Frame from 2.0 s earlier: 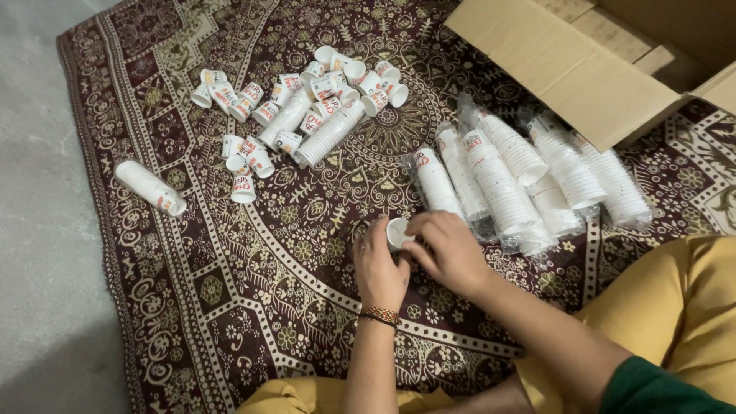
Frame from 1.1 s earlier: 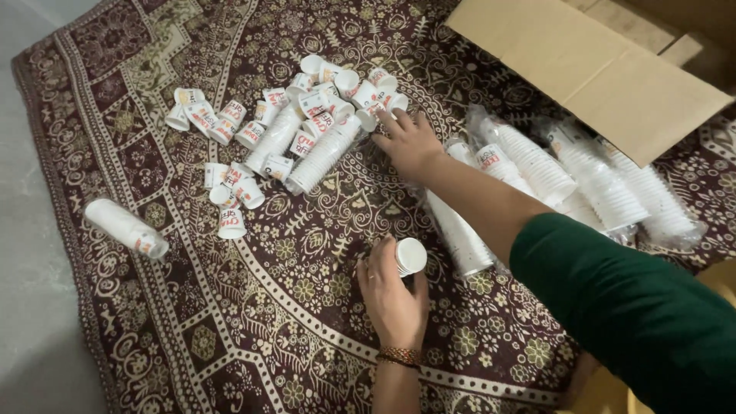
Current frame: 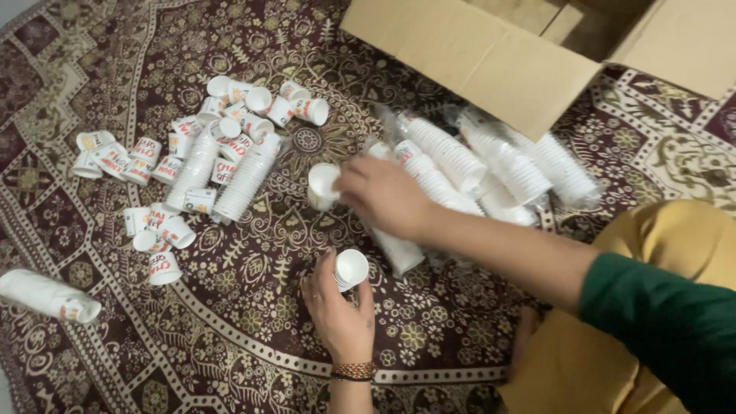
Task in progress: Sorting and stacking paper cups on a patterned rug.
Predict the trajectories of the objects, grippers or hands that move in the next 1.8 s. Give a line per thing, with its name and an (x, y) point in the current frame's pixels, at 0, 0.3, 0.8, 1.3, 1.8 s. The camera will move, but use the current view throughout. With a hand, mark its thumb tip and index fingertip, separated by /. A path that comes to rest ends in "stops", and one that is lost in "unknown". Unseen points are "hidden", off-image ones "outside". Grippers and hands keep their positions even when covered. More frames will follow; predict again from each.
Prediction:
short stack of paper cups: (350, 270) (357, 280) (356, 288) stops
white printed paper cup: (324, 186) (345, 244) (372, 266) (381, 272) (378, 280)
left hand: (363, 275)/(331, 253) (377, 288)/(340, 265) (377, 293)/(340, 267) stops
right hand: (348, 202)/(344, 189) (366, 267)/(365, 246) (387, 291)/(387, 269) (389, 295)/(395, 275) (386, 304)/(391, 281)

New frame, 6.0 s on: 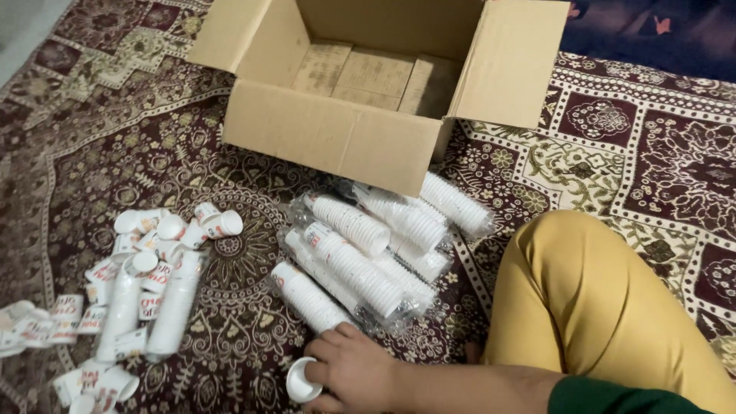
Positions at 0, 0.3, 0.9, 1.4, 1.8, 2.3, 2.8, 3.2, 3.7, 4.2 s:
short stack of paper cups: (304, 388) (301, 387) (305, 388) (306, 397) (299, 397) (297, 384) (299, 373) (296, 369) (301, 366) (302, 370)
white printed paper cup: (304, 378) (302, 379) (306, 380) (305, 392) (298, 388) (295, 377) (298, 367) stops
white printed paper cup: (224, 224) (224, 224) (224, 224) (224, 224) (224, 224) (224, 224) (224, 224) (234, 224) (252, 261) (268, 275)
right hand: (313, 407)/(313, 377) (307, 413)/(315, 378) outside/(318, 379) outside/(312, 385) outside/(289, 378) (300, 389)/(286, 343) (238, 266)/(236, 234) (238, 237)/(237, 223) (263, 255)/(256, 239) (273, 258)/(283, 253)

